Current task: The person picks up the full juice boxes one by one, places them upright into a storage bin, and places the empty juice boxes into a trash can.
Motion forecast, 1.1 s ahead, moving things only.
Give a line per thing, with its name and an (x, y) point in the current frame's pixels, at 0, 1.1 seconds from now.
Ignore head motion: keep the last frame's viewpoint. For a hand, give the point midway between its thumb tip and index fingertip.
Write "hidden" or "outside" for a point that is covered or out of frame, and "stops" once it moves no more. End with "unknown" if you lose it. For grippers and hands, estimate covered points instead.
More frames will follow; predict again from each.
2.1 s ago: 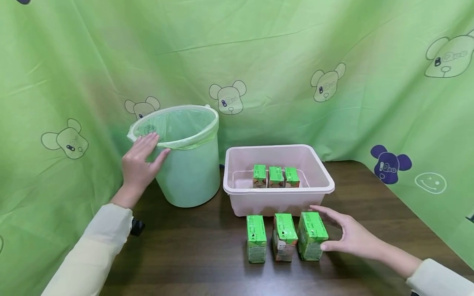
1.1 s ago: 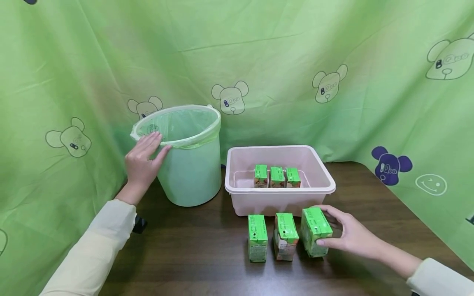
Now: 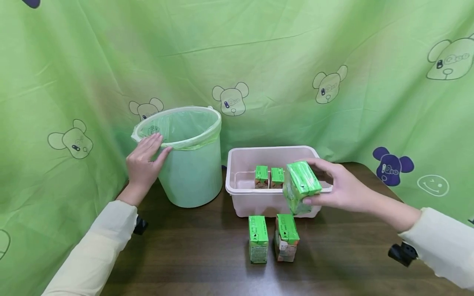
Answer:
green juice box: (301, 187) (224, 124)
right hand: (312, 182) (234, 119)

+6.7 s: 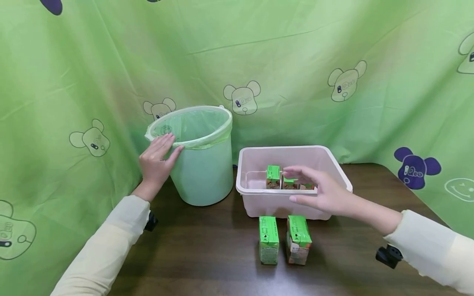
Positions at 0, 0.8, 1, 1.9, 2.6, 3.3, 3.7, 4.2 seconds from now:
green and orange juice box: (298, 240) (298, 240) (298, 240) (297, 239) (298, 232) (297, 207) (286, 178) (254, 139)
right hand: (299, 184) (307, 222) (308, 227) (304, 233) (305, 226) (306, 201) (296, 174) (267, 134)

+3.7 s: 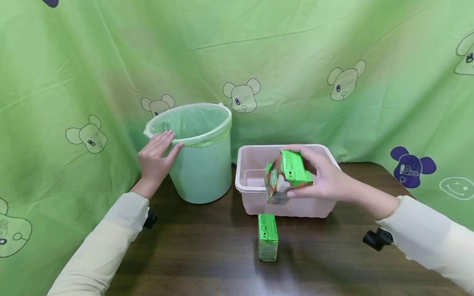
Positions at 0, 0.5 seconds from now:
green and orange juice box: (287, 176) (255, 137)
right hand: (297, 172) (268, 132)

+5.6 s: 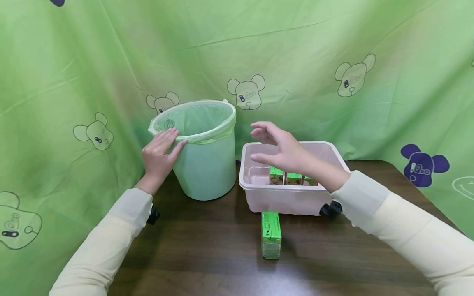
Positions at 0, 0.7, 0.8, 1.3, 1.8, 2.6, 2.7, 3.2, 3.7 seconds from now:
green juice box: (271, 235) (271, 235) (271, 235) (271, 235) (271, 235) (270, 234) (270, 234) (269, 233) (263, 217)
right hand: (264, 142) (273, 181) (273, 186) (276, 207) (277, 219) (278, 228) (278, 229) (276, 227) (272, 212)

